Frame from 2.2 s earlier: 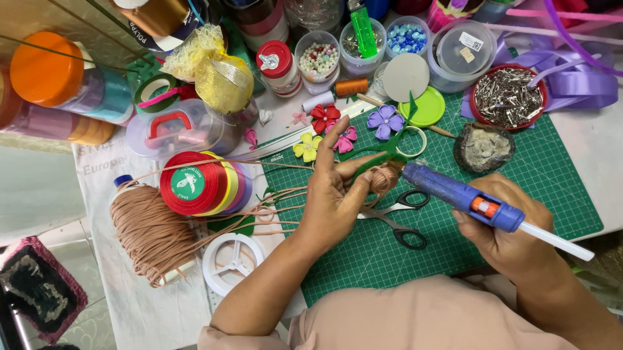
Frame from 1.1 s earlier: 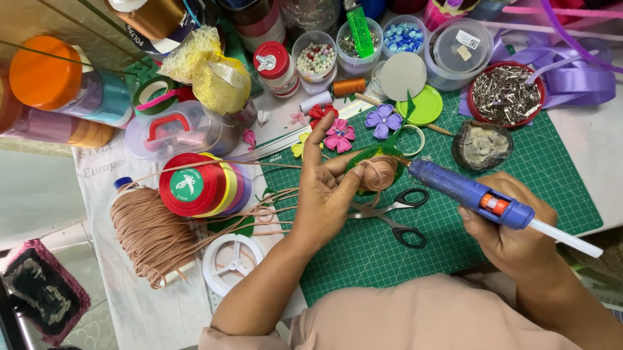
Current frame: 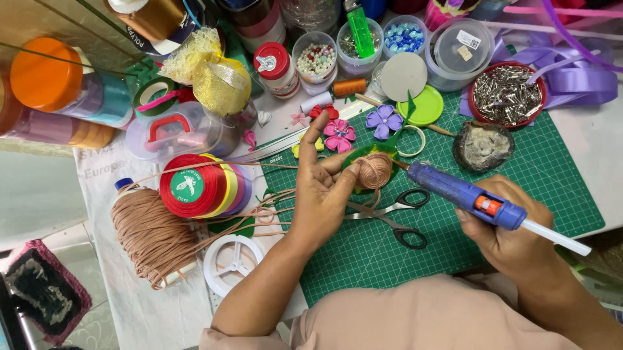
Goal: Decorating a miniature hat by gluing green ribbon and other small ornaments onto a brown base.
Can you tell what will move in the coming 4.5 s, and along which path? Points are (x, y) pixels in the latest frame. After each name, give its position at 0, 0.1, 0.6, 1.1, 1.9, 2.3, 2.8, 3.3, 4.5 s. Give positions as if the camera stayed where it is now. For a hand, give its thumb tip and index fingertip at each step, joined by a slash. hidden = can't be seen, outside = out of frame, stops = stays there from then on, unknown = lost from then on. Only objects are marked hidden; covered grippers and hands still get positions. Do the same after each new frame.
blue hot glue gun: (467, 195) (468, 196) (463, 197) (455, 204) (463, 204) (567, 129) (537, 155) (547, 163) (547, 163)
miniature brown hat with green brim: (373, 169) (372, 169) (371, 167) (367, 165) (370, 166) (358, 158) (360, 161) (363, 165) (349, 118)
loose brown cord: (278, 200) (279, 200) (279, 200) (276, 201) (277, 201) (265, 209) (265, 208) (267, 210) (326, 186)
left hand: (359, 163)/(327, 114) (358, 164)/(329, 113) (355, 163)/(322, 112) (352, 159)/(317, 113) (353, 161)/(321, 113) (340, 155)/(304, 110) (342, 159)/(307, 111) (345, 163)/(308, 113) (334, 110)/(294, 51)
right hand: (461, 211)/(469, 201) (461, 208)/(469, 201) (458, 213)/(466, 203) (453, 219)/(461, 211) (459, 219)/(465, 211) (545, 145)/(549, 142) (533, 175)/(545, 155) (472, 211)/(502, 191) (362, 91)/(361, 75)

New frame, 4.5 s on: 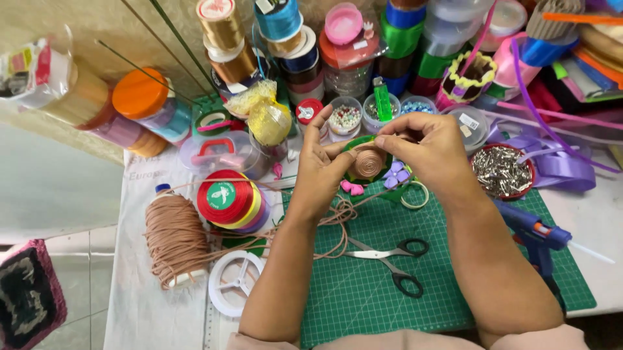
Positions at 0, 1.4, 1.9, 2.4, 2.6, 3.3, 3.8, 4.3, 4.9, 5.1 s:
miniature brown hat with green brim: (366, 161) (350, 136) (350, 137) (344, 130) (339, 128) (347, 130) (346, 131) (351, 135) (349, 130) (350, 130)
left hand: (355, 153)/(332, 107) (345, 127)/(303, 63) (340, 126)/(292, 66) (334, 121)/(278, 65) (325, 116)/(268, 67) (334, 116)/(282, 70) (334, 117)/(281, 69) (340, 119)/(296, 69) (345, 124)/(282, 64) (342, 121)/(279, 66)
right hand: (379, 143)/(380, 131) (360, 121)/(364, 116) (355, 121)/(361, 118) (357, 115)/(358, 104) (363, 108)/(360, 96) (361, 104)/(361, 100) (361, 104)/(360, 101) (363, 110)/(366, 101) (375, 106)/(371, 112) (373, 113)/(371, 115)

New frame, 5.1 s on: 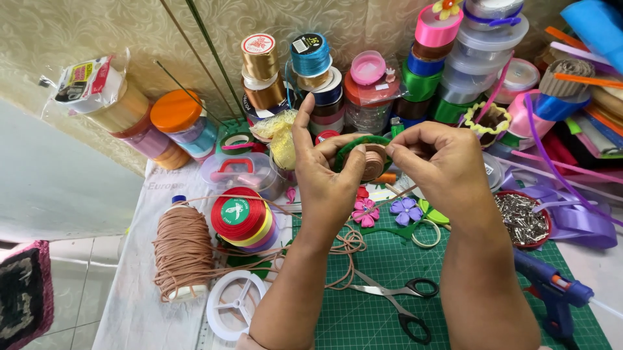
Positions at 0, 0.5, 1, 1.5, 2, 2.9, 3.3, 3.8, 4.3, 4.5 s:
miniature brown hat with green brim: (369, 161) (370, 163) (370, 167) (369, 167) (376, 177) (368, 164) (364, 162) (363, 159) (362, 161) (361, 165)
left hand: (362, 153)/(309, 98) (360, 150)/(313, 99) (364, 153)/(313, 97) (361, 152)/(311, 98) (368, 159)/(328, 101) (352, 149)/(305, 101) (350, 144)/(304, 101) (347, 142)/(314, 107) (351, 142)/(316, 108) (352, 144)/(315, 108)
right hand: (392, 149)/(390, 150) (388, 146)/(394, 144) (384, 149)/(383, 141) (380, 150)/(383, 146) (384, 153)/(381, 146) (391, 144)/(385, 136) (393, 146)/(376, 140) (393, 145)/(373, 137) (398, 152)/(367, 139) (394, 150)/(367, 142)

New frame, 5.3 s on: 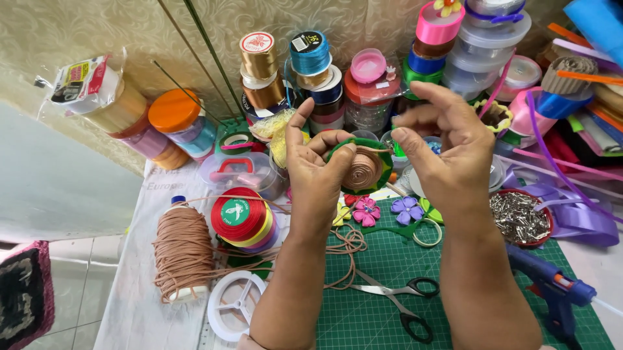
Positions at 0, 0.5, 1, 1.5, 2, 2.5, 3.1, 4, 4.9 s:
miniature brown hat with green brim: (361, 168) (369, 174) (372, 175) (378, 174) (365, 201) (379, 199) (380, 195) (375, 199) (360, 196)
left hand: (352, 145)/(312, 102) (363, 153)/(321, 102) (365, 158)/(321, 104) (371, 160)/(341, 107) (375, 161)/(385, 127) (387, 155)/(391, 140) (381, 152)/(388, 145) (376, 151)/(381, 154) (364, 147)/(365, 154)
right hand: (397, 127)/(410, 97) (378, 153)/(374, 146) (380, 161)/(375, 150) (383, 151)/(380, 141) (405, 124)/(395, 145) (392, 132)/(392, 151) (385, 139)/(384, 155) (411, 133)/(402, 134) (386, 146)/(384, 131)

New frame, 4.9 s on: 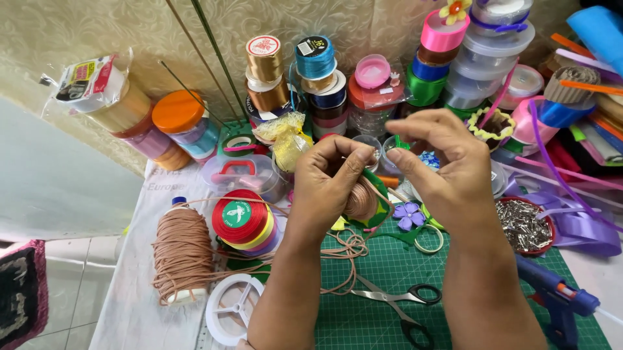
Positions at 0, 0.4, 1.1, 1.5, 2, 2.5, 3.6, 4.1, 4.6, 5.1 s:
miniature brown hat with green brim: (363, 199) (363, 197) (357, 195) (357, 194) (353, 189) (369, 182) (367, 172) stops
left hand: (368, 150)/(368, 158) (372, 153)/(362, 159) (369, 154)/(358, 145) (368, 152)/(358, 144) (359, 142)/(347, 133) (365, 153)/(363, 134) (358, 151)/(344, 116) (360, 152)/(339, 110) (359, 155)/(340, 114) (361, 160)/(338, 116)
right hand: (390, 150)/(388, 135) (371, 169)/(370, 165) (413, 134)/(409, 158) (364, 167)/(363, 165) (383, 145)/(371, 133) (375, 158)/(373, 142) (377, 155)/(381, 143) (379, 155)/(382, 144) (381, 149)/(380, 144) (376, 155)/(376, 151)

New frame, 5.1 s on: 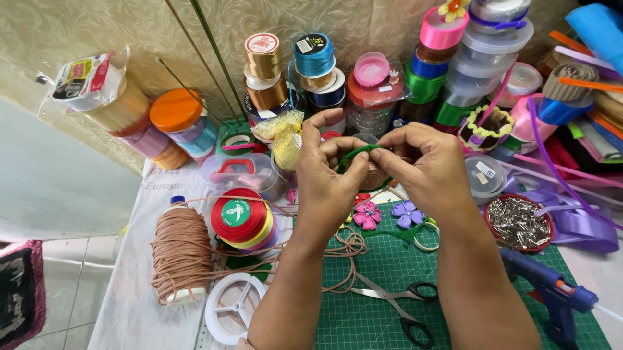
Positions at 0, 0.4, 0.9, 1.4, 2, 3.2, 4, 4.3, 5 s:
left hand: (361, 157)/(337, 113) (358, 154)/(332, 111) (359, 160)/(336, 112) (361, 159)/(324, 101) (367, 159)/(333, 101) (359, 154)/(324, 102) (355, 151)/(312, 103) (358, 152)/(317, 102) (364, 155)/(323, 104)

